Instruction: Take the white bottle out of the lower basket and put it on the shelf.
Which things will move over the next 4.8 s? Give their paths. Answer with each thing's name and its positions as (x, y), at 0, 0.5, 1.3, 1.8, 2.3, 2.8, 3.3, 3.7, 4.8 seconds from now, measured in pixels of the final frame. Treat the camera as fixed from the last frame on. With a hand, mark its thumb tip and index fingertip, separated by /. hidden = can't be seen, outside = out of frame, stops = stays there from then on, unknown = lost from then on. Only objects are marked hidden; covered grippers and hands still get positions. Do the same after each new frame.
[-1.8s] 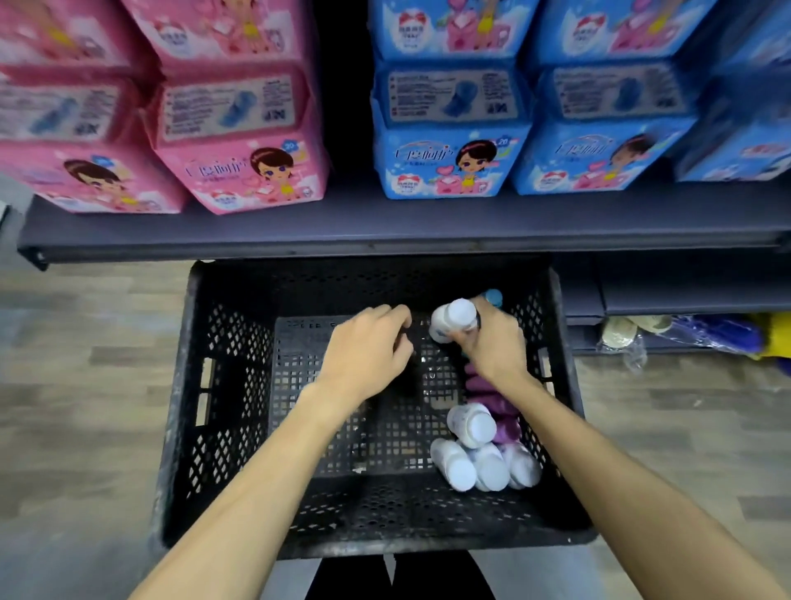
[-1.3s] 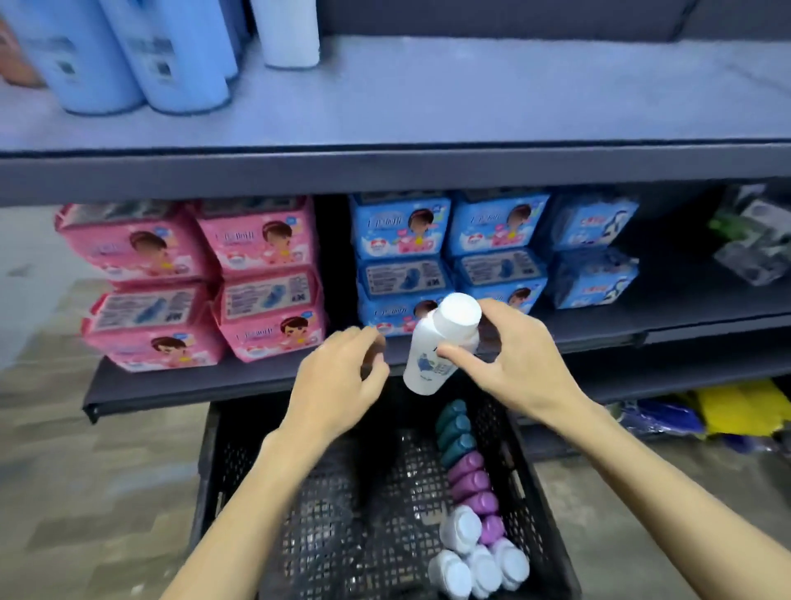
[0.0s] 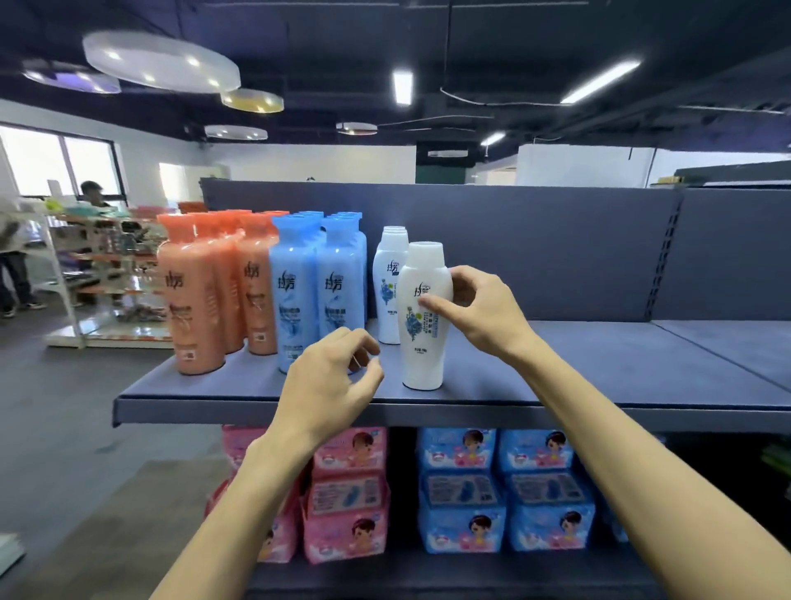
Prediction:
white shampoo bottle: (424, 317) (420, 312) (397, 297) stops
white shampoo bottle: outside outside outside outside outside outside outside outside (475, 511)
left hand: (376, 359)/(376, 359) (372, 365)/(372, 371) (381, 349)/(374, 355) (395, 355)/(389, 361) (430, 486)/(422, 480) outside outside outside (438, 548)/(430, 544)
right hand: (421, 301)/(434, 287) (419, 375)/(428, 354) (401, 350)/(408, 334) (400, 350)/(419, 337) (459, 487)/(462, 447) outside outside outside (469, 499)/(478, 472)

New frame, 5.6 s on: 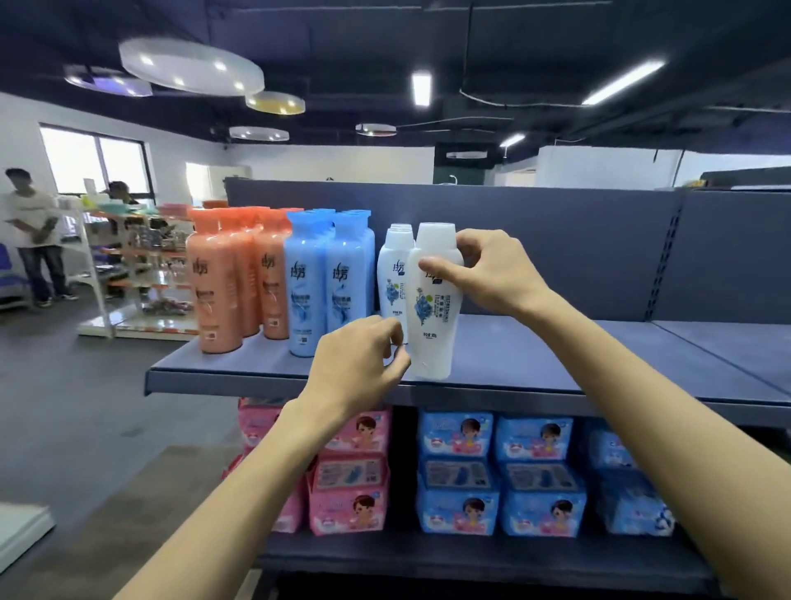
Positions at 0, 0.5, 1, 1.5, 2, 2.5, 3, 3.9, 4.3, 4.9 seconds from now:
white shampoo bottle: (433, 302) (405, 297) (398, 294) (397, 295) (396, 288) stops
left hand: (403, 346)/(395, 347) (384, 336)/(376, 339) (387, 318)/(378, 322) (380, 325)/(371, 329) (390, 343)/(383, 348) (435, 454)/(431, 456) (440, 588)/(434, 588) outside outside outside
right hand: (424, 260)/(437, 258) (396, 263)/(405, 260) (389, 268)/(407, 267) (398, 336)/(402, 329) (411, 358)/(424, 341) (457, 474)/(459, 446) outside/(463, 576) outside outside outside

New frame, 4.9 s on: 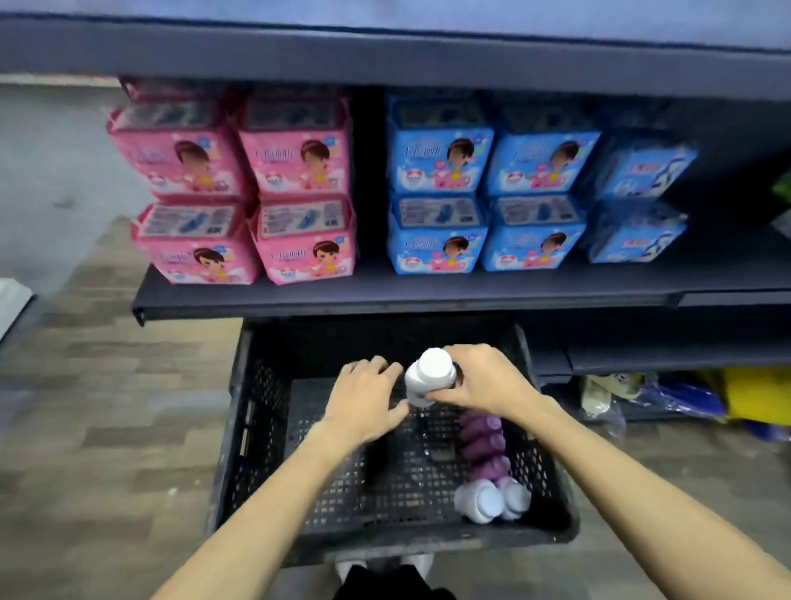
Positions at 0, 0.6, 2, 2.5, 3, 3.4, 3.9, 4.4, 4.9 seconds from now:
white shampoo bottle: (429, 377) (480, 145) outside outside outside outside outside outside outside
left hand: (407, 399)/(397, 368) (425, 204)/(393, 189) outside outside outside outside outside outside outside
right hand: (427, 396)/(439, 372) (453, 177)/(458, 144) outside outside outside outside outside outside outside

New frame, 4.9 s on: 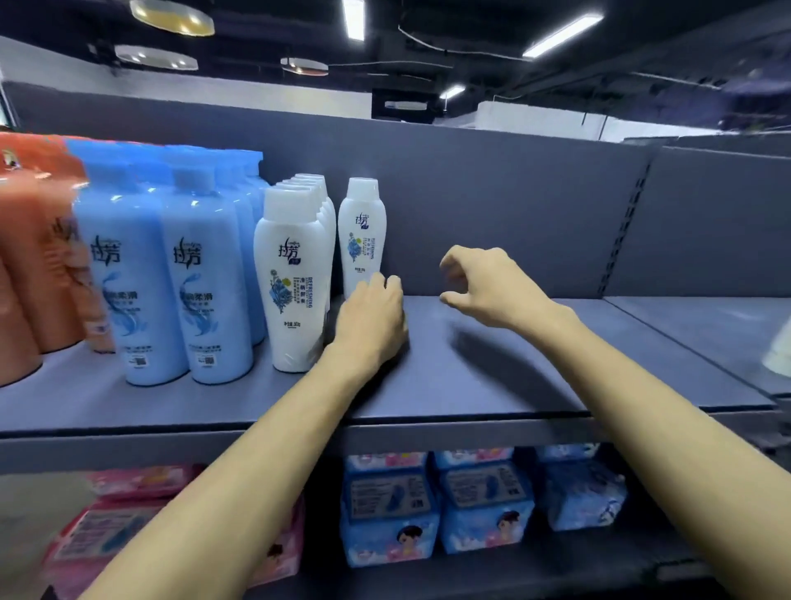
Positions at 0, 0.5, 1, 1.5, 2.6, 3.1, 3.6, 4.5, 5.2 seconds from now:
white shampoo bottle: hidden hidden outside outside outside outside outside (421, 299) (412, 301)
left hand: (394, 302)/(392, 298) (431, 341)/(416, 328) outside/(424, 593) outside outside outside outside/(338, 599) (356, 320)/(342, 327) (369, 350)/(356, 344)
right hand: (446, 295)/(445, 275) (462, 358)/(467, 319) outside outside outside outside (359, 585)/(393, 536) (397, 223)/(421, 236) (411, 353)/(417, 301)

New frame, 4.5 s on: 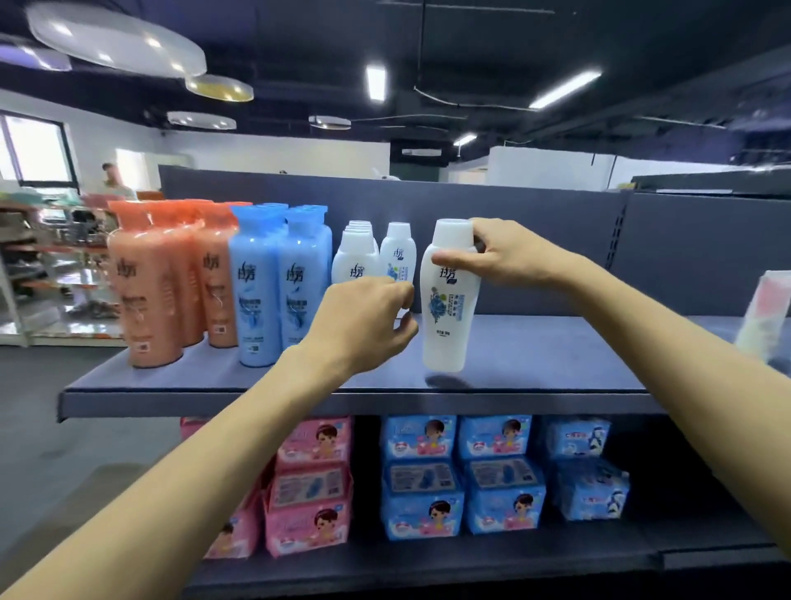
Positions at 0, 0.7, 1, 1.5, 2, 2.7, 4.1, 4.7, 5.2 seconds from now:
white shampoo bottle: (449, 297) (441, 304) (440, 301) (422, 285) (408, 273) (401, 271) (397, 264) stops
left hand: (409, 311)/(401, 314) (412, 338)/(402, 335) (421, 346)/(411, 343) (413, 337)/(407, 336) (420, 329)/(417, 326) (420, 331)/(415, 326) (469, 595)/(456, 584) outside outside
right hand: (433, 252)/(447, 260) (440, 342)/(444, 308) (437, 363)/(434, 336) (422, 339)/(425, 318) (410, 323)/(415, 309) (406, 319)/(410, 312) outside/(483, 561) outside outside

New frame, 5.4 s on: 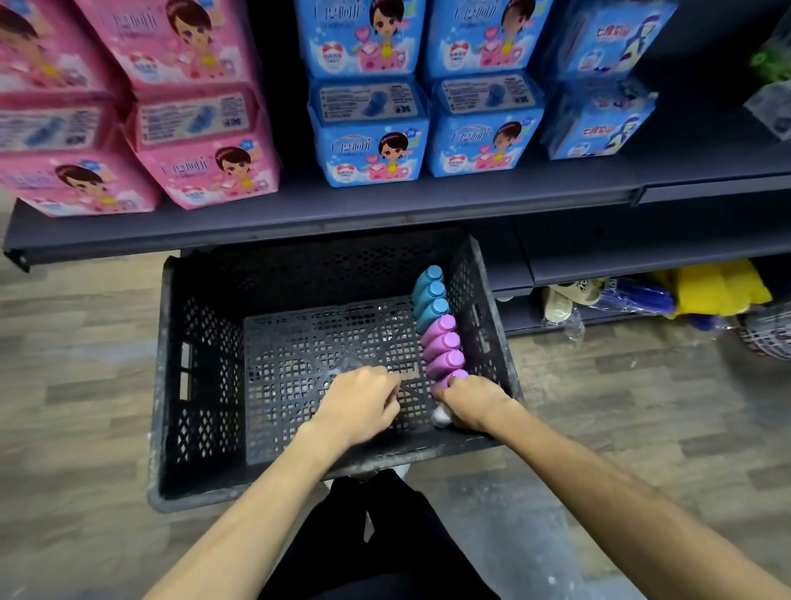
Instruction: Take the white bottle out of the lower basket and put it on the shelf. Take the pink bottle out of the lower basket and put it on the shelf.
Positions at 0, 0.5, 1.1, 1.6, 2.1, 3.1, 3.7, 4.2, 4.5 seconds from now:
white shampoo bottle: (442, 416) (442, 410) (393, 329) outside hidden hidden hidden hidden hidden
left hand: (395, 391)/(392, 391) (377, 397)/(375, 398) (354, 314)/(351, 315) (308, 108)/(294, 112) outside unknown
right hand: (448, 405)/(445, 392) (449, 396)/(438, 394) (397, 339)/(411, 309) (350, 43)/(364, 9) unknown

